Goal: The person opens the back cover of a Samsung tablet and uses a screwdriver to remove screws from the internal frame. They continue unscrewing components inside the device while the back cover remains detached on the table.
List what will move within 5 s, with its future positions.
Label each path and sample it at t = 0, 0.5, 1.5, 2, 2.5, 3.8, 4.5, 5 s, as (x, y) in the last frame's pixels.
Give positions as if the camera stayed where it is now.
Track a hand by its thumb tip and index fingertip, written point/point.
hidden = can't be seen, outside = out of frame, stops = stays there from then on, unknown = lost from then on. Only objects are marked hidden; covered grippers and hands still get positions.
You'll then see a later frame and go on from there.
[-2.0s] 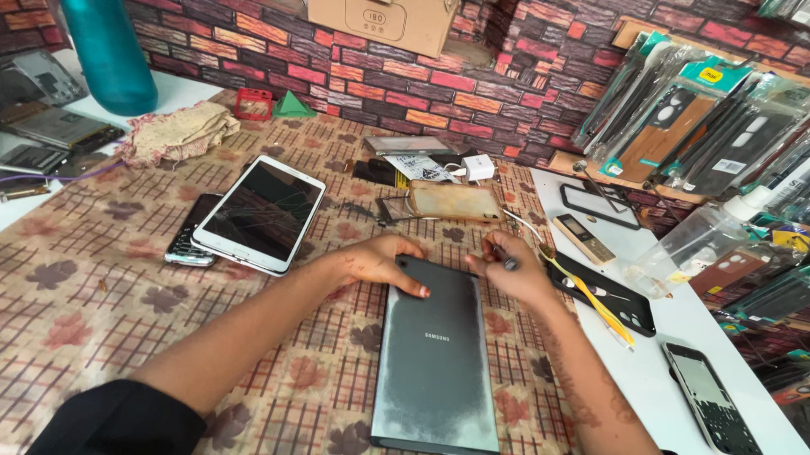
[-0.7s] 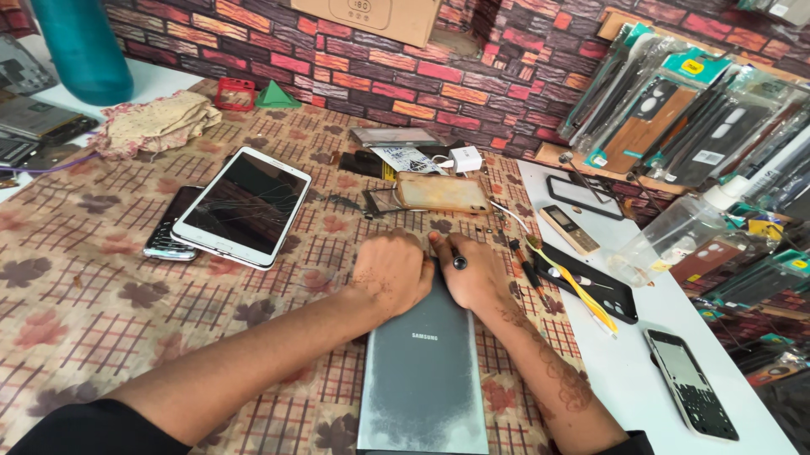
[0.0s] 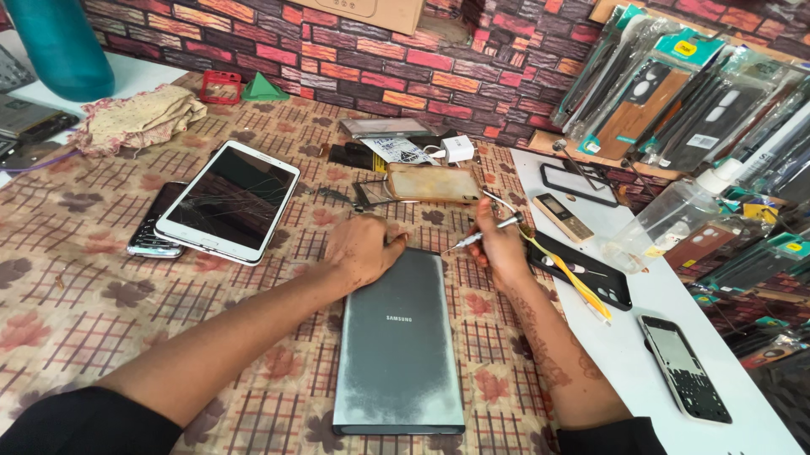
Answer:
silver precision screwdriver: (481, 234) (481, 234) (471, 225) (464, 227) (470, 232) (475, 229) (474, 227) (474, 219)
left hand: (406, 240)/(398, 232) (403, 241)/(391, 235) (405, 236)/(390, 238) (426, 282)/(400, 234) (450, 274)/(435, 247) stops
right hand: (484, 204)/(476, 241) (468, 211)/(475, 234) (452, 226)/(459, 238) (462, 230)/(469, 209) (468, 236)/(478, 203) (475, 239)/(485, 207) (471, 236)/(484, 209) (470, 231)/(482, 201)

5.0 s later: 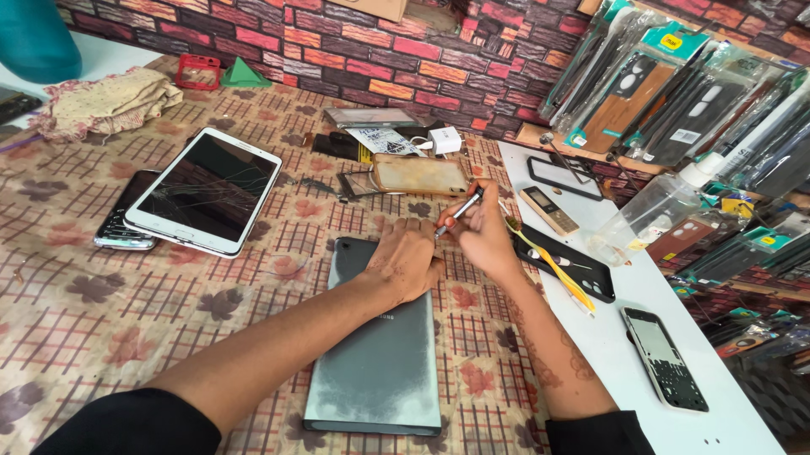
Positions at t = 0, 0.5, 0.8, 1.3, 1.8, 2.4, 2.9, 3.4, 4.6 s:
gray Samsung tablet: (376, 339) (371, 325) (365, 331) (370, 303) (369, 301) (367, 303) (369, 301) (370, 303) (378, 303)
silver precision screwdriver: (458, 212) (454, 210) (459, 218) (415, 210) (411, 223) (396, 228) (419, 238) (444, 278) (443, 297)
left hand: (437, 266)/(420, 235) (440, 242)/(428, 210) (436, 231)/(416, 216) (371, 167)/(375, 175) (372, 167)/(375, 173) (372, 168)/(375, 174) (379, 176)/(380, 173) (381, 172)/(380, 174) (414, 211)/(414, 179)
right hand: (454, 225)/(466, 194) (450, 232)/(457, 192) (452, 213)/(450, 189) (406, 220)/(410, 229) (388, 232)/(391, 215) (382, 240)/(388, 213) (393, 235)/(393, 219) (407, 258)/(396, 247) (410, 278)/(407, 259)

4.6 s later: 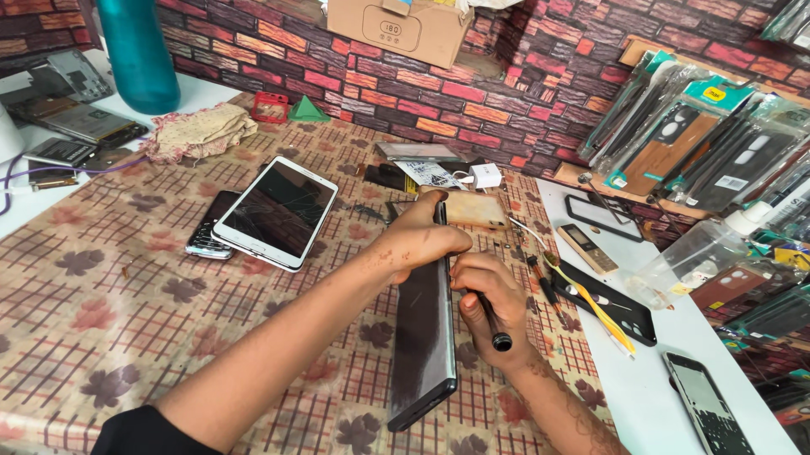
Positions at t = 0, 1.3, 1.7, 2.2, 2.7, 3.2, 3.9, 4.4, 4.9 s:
gray Samsung tablet: (424, 324) (458, 338) (454, 343) (451, 349) (449, 349) stops
silver precision screwdriver: (491, 320) (529, 283) (517, 276) (517, 277) (517, 278) (516, 280) (503, 252) (515, 247) (512, 248)
white tablet with cracked screen: (278, 211) (278, 211) (267, 207) (240, 195) stops
left hand: (463, 239)/(463, 210) (332, 207)/(316, 184) (311, 224)/(303, 183) (350, 254)/(366, 194) (370, 298)/(393, 258) (401, 283)/(413, 259) (411, 274)/(416, 260) (409, 283)/(416, 260) (413, 281)/(411, 257)
right hand: (461, 298)/(457, 282) (500, 270)/(490, 255) (482, 292)/(485, 272) (471, 314)/(486, 272) (450, 363)/(438, 290) (508, 254)/(496, 236) (495, 268)/(514, 213) (507, 261)/(532, 213) (502, 262)/(525, 212)

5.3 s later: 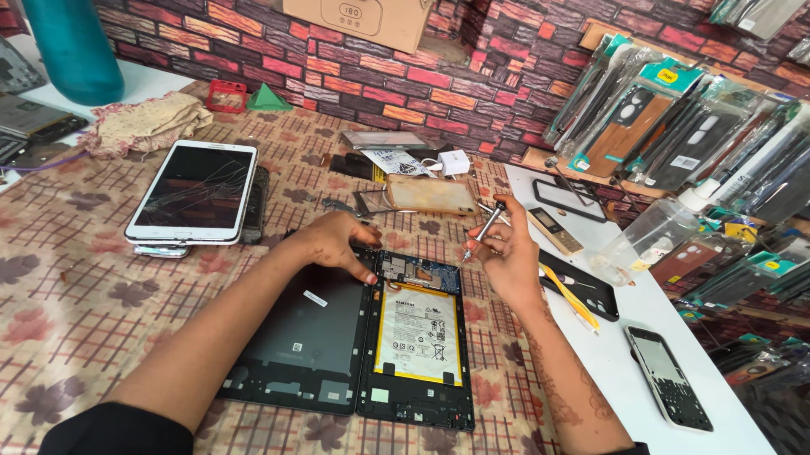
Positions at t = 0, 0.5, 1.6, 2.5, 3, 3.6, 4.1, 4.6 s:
right hand: (474, 247)/(495, 197) (474, 250)/(486, 198) (470, 246)/(492, 195) (461, 247)/(485, 203) (476, 250)/(508, 218) (482, 251)/(511, 211) (485, 253)/(521, 209) (471, 261)/(504, 210)

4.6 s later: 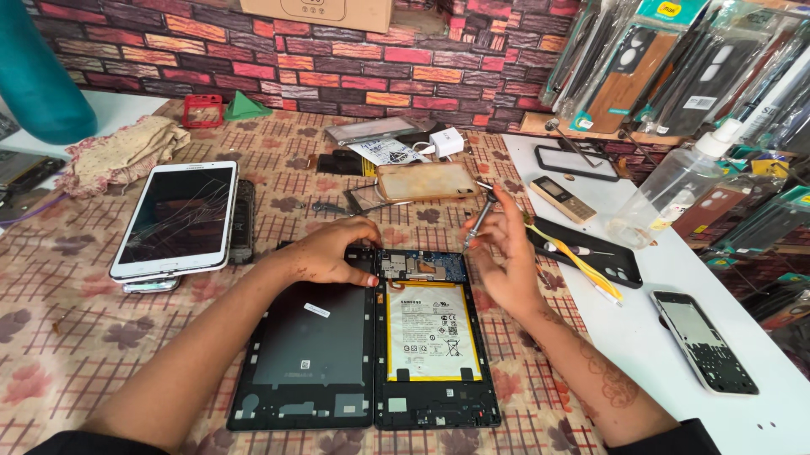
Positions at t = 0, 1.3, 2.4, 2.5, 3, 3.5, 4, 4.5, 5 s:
silver precision screwdriver: (478, 221) (484, 220) (471, 233) (472, 233) (467, 238) (461, 237) stops
left hand: (372, 288)/(378, 248) (372, 289)/(376, 247) (412, 280)/(411, 269) (395, 272)/(396, 262) (357, 264)/(363, 252) (352, 251)/(358, 235) (354, 265)/(352, 249) (356, 256)/(353, 248) (350, 252)/(350, 237)
right hand: (470, 245)/(496, 187) (473, 238)/(503, 190) (457, 247)/(501, 194) (462, 248)/(497, 194) (462, 251)/(485, 196) (449, 252)/(470, 199) (444, 258)/(466, 203) (447, 257)/(472, 199) (451, 252)/(474, 196)

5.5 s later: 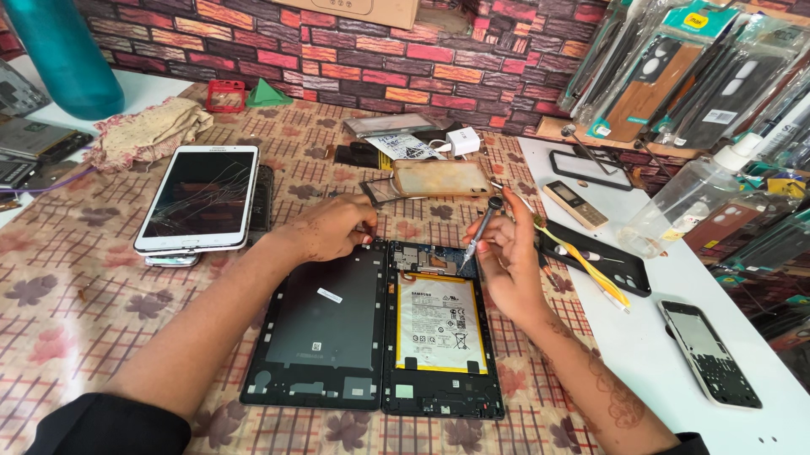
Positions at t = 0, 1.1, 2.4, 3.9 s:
silver precision screwdriver: (478, 234) (487, 234) (476, 240) (459, 237)
left hand: (360, 243)/(368, 233) (422, 268)/(420, 252) (360, 244)/(372, 243) (351, 246)/(369, 236)
right hand: (478, 244)/(503, 190) (476, 245)/(498, 197) (464, 248)/(492, 214) (455, 262)/(475, 212)

